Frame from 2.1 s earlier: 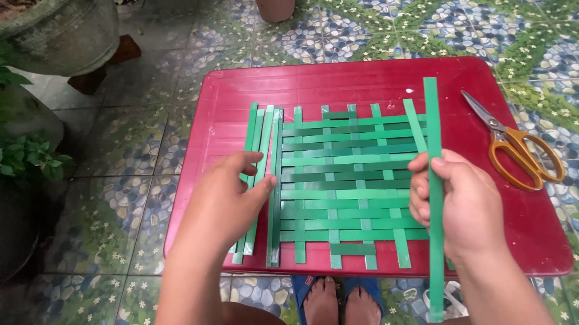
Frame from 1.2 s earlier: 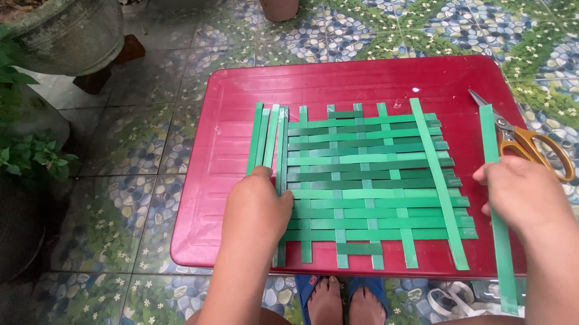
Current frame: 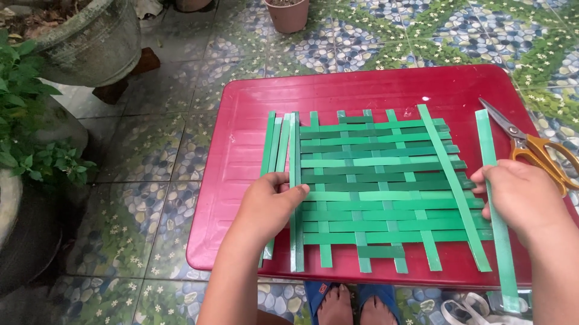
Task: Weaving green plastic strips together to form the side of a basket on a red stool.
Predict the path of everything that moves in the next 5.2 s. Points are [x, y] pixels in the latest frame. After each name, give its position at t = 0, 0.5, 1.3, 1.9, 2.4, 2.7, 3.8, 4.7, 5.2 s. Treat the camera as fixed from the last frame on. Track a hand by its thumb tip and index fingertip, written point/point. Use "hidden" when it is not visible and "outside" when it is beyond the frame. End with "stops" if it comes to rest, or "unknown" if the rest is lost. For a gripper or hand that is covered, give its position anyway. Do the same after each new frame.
woven green strip panel: [378, 185] [385, 171] [387, 156] [362, 137] [353, 133] [354, 134] [359, 138] stops
green plastic strip: [497, 209] [494, 205] [517, 181] [430, 219] [384, 241] [402, 235] [395, 243] [378, 276] [387, 265]
left hand: [304, 186]/[289, 178] [315, 182]/[303, 156] [327, 202]/[331, 191] [332, 187]/[331, 173] [324, 183]/[320, 176] [329, 189]/[328, 171] [328, 192]/[326, 175] [322, 191]/[318, 182] [323, 193]/[321, 183]
right hand: [490, 172]/[471, 180] [490, 171]/[471, 180] [516, 152]/[495, 150] [423, 220]/[407, 230] [388, 251]/[389, 270] [394, 226]/[388, 252] [381, 235]/[385, 247] [365, 267]/[370, 279] [372, 247]/[374, 267]

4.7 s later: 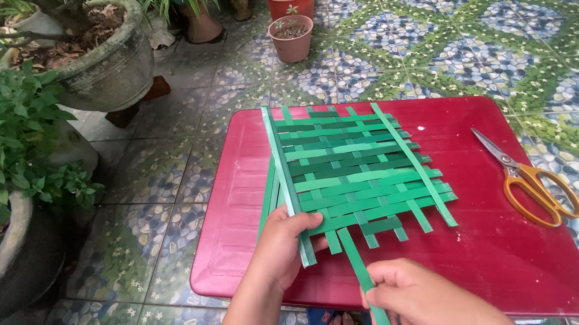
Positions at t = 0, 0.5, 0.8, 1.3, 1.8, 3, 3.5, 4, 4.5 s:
woven green strip panel: [350, 169] [350, 171] [351, 171] [354, 171] [355, 173] [356, 173] [357, 175] stops
green plastic strip: [375, 305] [383, 293] [377, 294] [376, 293] [379, 309] [379, 306] [362, 318] [352, 304] [352, 303]
left hand: [320, 219]/[317, 209] [320, 221]/[319, 211] [322, 221]/[320, 210] [325, 222]/[325, 208] [323, 222]/[321, 211] [323, 222]/[321, 212] [311, 208]/[317, 212] [315, 211]/[321, 213] [318, 211]/[323, 210]
right hand: [363, 296]/[367, 308] [369, 275]/[371, 296] [360, 274]/[362, 291] [361, 273]/[360, 291] [369, 296]/[373, 318] [366, 291]/[375, 313] [351, 313]/outside [344, 295]/[350, 318] [346, 295]/[356, 319]

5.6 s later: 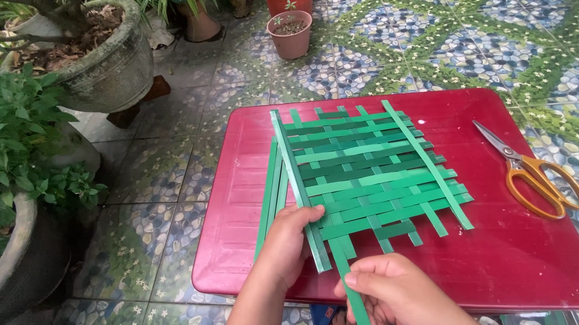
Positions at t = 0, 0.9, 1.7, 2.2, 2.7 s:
green plastic strip: [350, 287] [344, 279] [345, 269] [347, 263] hidden
right hand: [342, 279]/[336, 295] [334, 287]/[332, 314] [339, 266]/[325, 297] [338, 283]/[330, 303] unknown

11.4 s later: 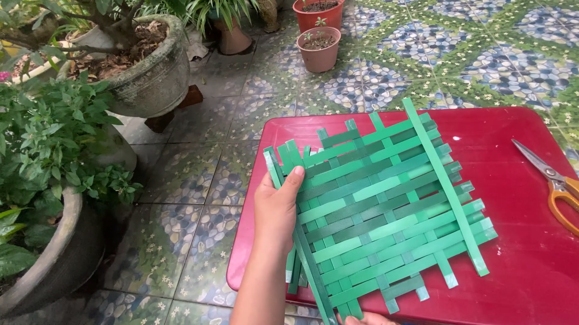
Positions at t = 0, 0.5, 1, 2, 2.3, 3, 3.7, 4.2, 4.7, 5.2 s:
woven green strip panel: [375, 208] [373, 205] [361, 182] [386, 134] [388, 133] [412, 125] [427, 110] [424, 110] [421, 111] [417, 107]
green plastic strip: hidden [313, 238] [309, 226] [330, 214] [332, 214] [350, 202] [359, 193] [359, 192] [358, 197] [355, 195]
left hand: [301, 164]/[298, 160] [299, 165]/[297, 159] [278, 163]/[277, 156] [258, 172]/[285, 156] [262, 172]/[291, 154] [290, 172]/[311, 157] [364, 199]/[358, 178] [362, 195]/[336, 225] [362, 197]/[357, 211] [360, 196]/[359, 202]

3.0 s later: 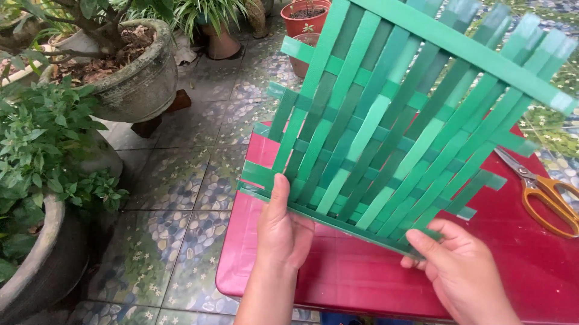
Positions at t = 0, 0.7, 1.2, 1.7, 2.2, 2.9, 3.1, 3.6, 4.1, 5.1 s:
woven green strip panel: [396, 128] [410, 114] [408, 114] [405, 116] [401, 112] [396, 115] [396, 115] [395, 115] [400, 122] [383, 139]
green plastic strip: [339, 204] [348, 196] [348, 195] [346, 199] [343, 198] [343, 198] [343, 199] [342, 198] [337, 192] [330, 194]
left hand: [280, 176]/[300, 161] [352, 201]/[347, 181] [350, 197]/[326, 228] [350, 199]/[345, 213] [348, 198]/[348, 204] [349, 201]/[351, 194] [349, 202]/[345, 218] [351, 202]/[341, 216] [349, 199]/[339, 167] [343, 193]/[332, 166]
right hand: [412, 237]/[421, 229] [425, 230]/[434, 222] [427, 228]/[433, 220] [428, 228]/[435, 220] [428, 231]/[430, 215] [429, 232]/[435, 217] [430, 232]/[435, 219] [427, 231]/[432, 218] [417, 234]/[411, 223] [406, 234]/[397, 228]

